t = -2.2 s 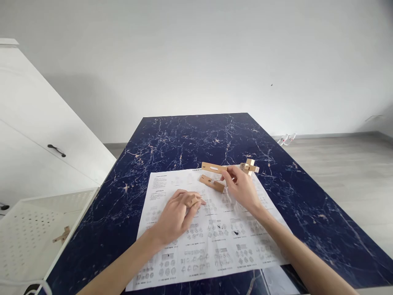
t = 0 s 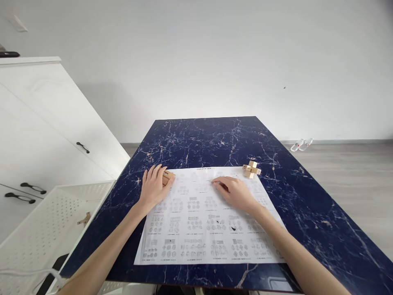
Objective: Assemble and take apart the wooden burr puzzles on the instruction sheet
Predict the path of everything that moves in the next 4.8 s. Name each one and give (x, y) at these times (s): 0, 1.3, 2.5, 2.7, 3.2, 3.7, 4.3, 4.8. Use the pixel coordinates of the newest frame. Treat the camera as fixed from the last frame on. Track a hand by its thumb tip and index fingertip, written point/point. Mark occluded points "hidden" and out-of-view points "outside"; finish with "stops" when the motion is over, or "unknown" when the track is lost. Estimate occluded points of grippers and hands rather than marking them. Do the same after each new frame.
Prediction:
light wooden cross burr puzzle: (252, 170) (253, 169) (247, 169) (236, 169) (205, 189) (200, 186) (200, 187) (202, 189)
flat wooden slat with cutout: (162, 182) (159, 185) (158, 183) (158, 183) (154, 183) stops
left hand: (172, 177)/(167, 168) (173, 181)/(159, 165) (171, 178)/(159, 163) (170, 178)/(159, 163) (196, 185)/(201, 180) (206, 195)/(207, 180) (205, 196)/(205, 179) (208, 200)/(206, 187)
right hand: (217, 183)/(212, 185) (245, 166)/(250, 157) (239, 167)/(247, 159) (229, 171)/(235, 161) (201, 198)/(203, 180) (200, 199)/(200, 179) (207, 190)/(206, 190) (208, 189)/(208, 190)

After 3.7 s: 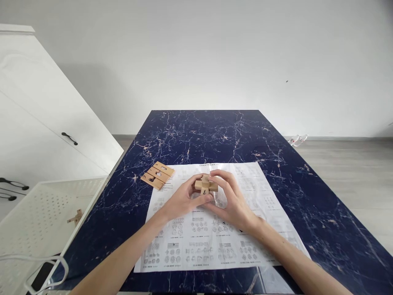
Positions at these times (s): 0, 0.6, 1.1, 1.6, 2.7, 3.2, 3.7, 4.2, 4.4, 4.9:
left hand: (214, 196)/(214, 178) (213, 197)/(211, 177) (216, 201)/(212, 185) (215, 201)/(207, 172) (210, 193)/(213, 175) (215, 200)/(217, 180) (213, 193)/(215, 181) (213, 194)/(213, 182) (213, 193)/(214, 186) (208, 187)/(215, 191)
right hand: (207, 200)/(208, 178) (214, 189)/(212, 190) (216, 189)/(215, 190) (214, 187)/(210, 188) (215, 187)/(220, 197) (217, 188)/(221, 200) (216, 189)/(222, 199) (217, 189)/(223, 199) (217, 190)/(221, 198) (218, 191)/(216, 194)

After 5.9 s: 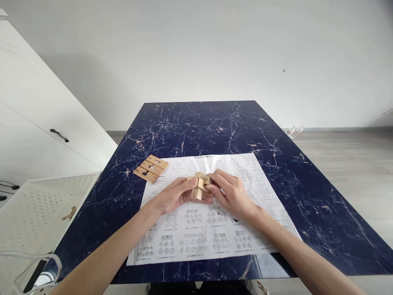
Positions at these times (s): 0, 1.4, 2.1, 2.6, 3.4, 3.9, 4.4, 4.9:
light wooden cross burr puzzle: (200, 185) (174, 204) (136, 228) (142, 237) (94, 212) (147, 218) (157, 208) (153, 206)
light notched wooden bar: hidden (187, 182) (147, 210) (147, 210) (147, 210) (155, 199) (154, 199) (154, 194)
light notched wooden bar: hidden hidden hidden (145, 240) (148, 226) (157, 204) (156, 203) (153, 200)
left hand: (199, 179)/(210, 189) (176, 203)/(179, 210) (137, 248)/(146, 240) (147, 262)/(156, 239) (95, 234)/(103, 224) (132, 231)/(137, 230) (151, 214)/(144, 210) (126, 202)/(119, 204)
right hand: (209, 183)/(208, 188) (191, 189)/(193, 186) (144, 231)/(149, 229) (139, 251)/(157, 244) (153, 228)/(160, 224) (165, 206)/(163, 202) (170, 204)/(170, 195) (157, 213)/(157, 191)

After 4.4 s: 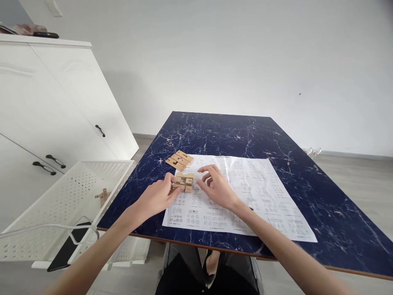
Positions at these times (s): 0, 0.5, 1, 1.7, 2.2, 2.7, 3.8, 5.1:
light wooden cross burr puzzle: (183, 188) (180, 185) (174, 181) stops
light notched wooden bar: (185, 175) (183, 175) (178, 171) stops
light notched wooden bar: (184, 181) (182, 180) (176, 175) stops
left hand: (181, 188)/(174, 186) (165, 174)/(158, 176) (161, 170)/(156, 172) (175, 151)/(176, 147) (180, 154)/(184, 150) (180, 152)/(181, 152) (182, 150)/(179, 154) (184, 152)/(178, 158)
right hand: (197, 181)/(197, 175) (185, 189)/(185, 173) (193, 188)/(193, 174) (242, 160)/(241, 166) (240, 161)/(239, 167) stops

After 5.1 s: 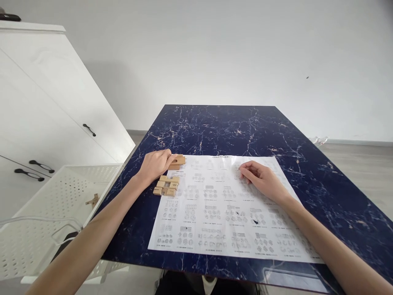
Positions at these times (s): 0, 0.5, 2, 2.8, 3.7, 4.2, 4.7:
flat wooden slat with long slot: (176, 160) (176, 148) (242, 163) (243, 161) (237, 172) (237, 174) (238, 176)
flat wooden slat with side notch: (174, 163) (175, 160) (220, 164) stops
flat wooden slat with cutout: (172, 167) (171, 163) (216, 163) (220, 164) (222, 163) (226, 166) (231, 168)
left hand: (176, 155)/(169, 162) (172, 141)/(169, 160) (214, 166)/(215, 167) (223, 169)/(219, 177) (227, 173)/(229, 155) (228, 178)/(229, 154) (231, 183)/(233, 156)
right hand: (240, 168)/(240, 173) (242, 169)/(241, 173) (251, 157)/(245, 166) (251, 157)/(245, 166) (239, 170)/(238, 173) (238, 172)/(234, 174) (234, 175)/(236, 165)

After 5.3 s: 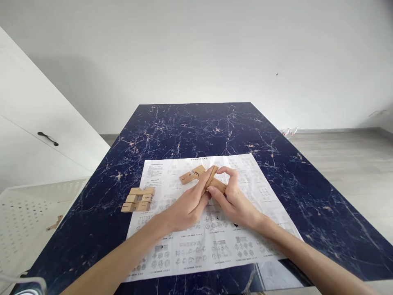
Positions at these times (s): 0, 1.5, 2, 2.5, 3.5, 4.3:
flat wooden slat with long slot: (213, 184) (213, 189) (212, 191) (212, 190) (204, 176) (210, 172)
right hand: (211, 188)/(214, 178) (209, 196)/(220, 199) (208, 198)/(221, 201) (208, 196)/(221, 199) (210, 187)/(220, 186) (213, 182)/(224, 183)

